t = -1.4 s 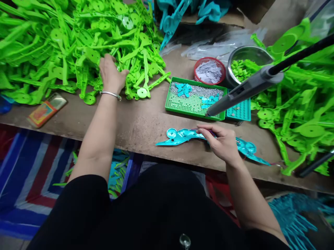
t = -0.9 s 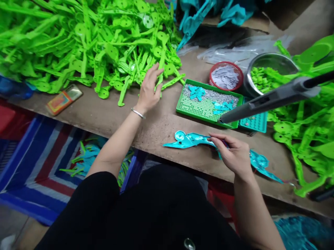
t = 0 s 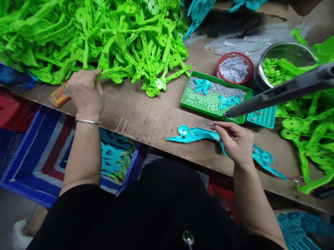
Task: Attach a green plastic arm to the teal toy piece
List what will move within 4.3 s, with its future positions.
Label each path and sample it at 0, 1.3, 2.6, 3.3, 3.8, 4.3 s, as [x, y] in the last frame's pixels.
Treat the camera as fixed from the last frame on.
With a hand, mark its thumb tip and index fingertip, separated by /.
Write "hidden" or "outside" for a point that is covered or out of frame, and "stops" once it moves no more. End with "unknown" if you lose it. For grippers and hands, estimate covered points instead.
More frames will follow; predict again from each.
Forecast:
green plastic arm: [102, 74] [166, 132] [173, 128] [173, 130] [170, 128] [170, 128]
thin red and blue wire: [212, 126] [198, 128] [198, 129] [198, 130] [182, 131] [177, 126]
left hand: [106, 83]/[106, 75] [165, 135]/[175, 131] [170, 126]/[181, 131] [183, 143]/[184, 129] [178, 136]/[176, 138] [173, 129]/[172, 134]
right hand: [215, 127]/[212, 123] [203, 129]/[199, 126] [202, 130]/[198, 127] [202, 130]/[195, 130] [184, 130]/[181, 127] [181, 127]/[179, 121]

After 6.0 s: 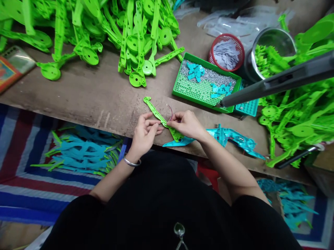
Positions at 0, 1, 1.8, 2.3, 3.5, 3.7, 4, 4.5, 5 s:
thin red and blue wire: [170, 113] [171, 117] [165, 117] [158, 121] hidden hidden hidden hidden hidden
left hand: [160, 123]/[152, 115] [168, 126]/[163, 120] [170, 128]/[163, 118] [169, 128]/[163, 118] [162, 117]/[154, 116] stops
right hand: [168, 123]/[171, 127] [170, 124]/[168, 125] [171, 127]/[166, 125] [165, 126]/[159, 123] [157, 110]/[147, 105] [148, 113]/[141, 112] [154, 113]/[146, 115] [153, 112]/[150, 110] [155, 111]/[149, 110]

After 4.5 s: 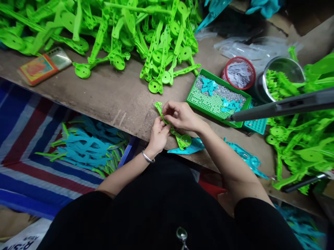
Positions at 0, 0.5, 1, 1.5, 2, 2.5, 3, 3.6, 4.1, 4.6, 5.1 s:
thin red and blue wire: hidden hidden hidden hidden [180, 129] [177, 130] [178, 133] [180, 134] [179, 134] [181, 134] [188, 139]
left hand: [174, 123]/[167, 117] [173, 123]/[167, 119] [174, 123]/[166, 118] [173, 124]/[166, 120] [176, 124]/[167, 119] [179, 131]/[168, 120] [181, 131]/[168, 119] [182, 132]/[159, 109] [182, 134]/[178, 130] [181, 133]/[177, 127] [186, 148]/[187, 133]
right hand: [167, 117]/[164, 115] [169, 116]/[164, 115] [167, 114]/[162, 115] [167, 124]/[162, 124] [188, 130]/[183, 127] [179, 139]/[176, 131] [178, 139]/[175, 138] [187, 138]/[183, 139] [185, 138]/[183, 141] [185, 147]/[181, 141] [191, 141]/[187, 142]

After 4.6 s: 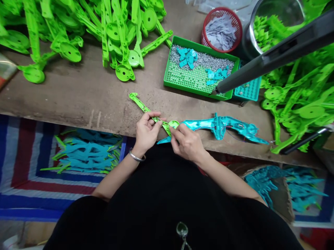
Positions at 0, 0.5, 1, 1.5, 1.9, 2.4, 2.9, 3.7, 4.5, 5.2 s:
thin red and blue wire: [165, 122] [175, 125] [181, 124] [183, 122] [184, 122] [186, 122] [194, 121] [201, 121] [196, 121] [195, 121]
left hand: [165, 121]/[160, 115] [173, 135]/[170, 119] [180, 141]/[182, 128] [180, 138]/[182, 125] [180, 139]/[185, 123] stops
right hand: [172, 134]/[168, 128] [179, 126]/[175, 128] [184, 123]/[183, 125] [190, 128]/[184, 129] [192, 125]/[187, 126] [194, 123]/[190, 126] [207, 121]/[200, 122] [214, 124]/[205, 123] [205, 122]/[201, 123] [205, 122]/[200, 124]

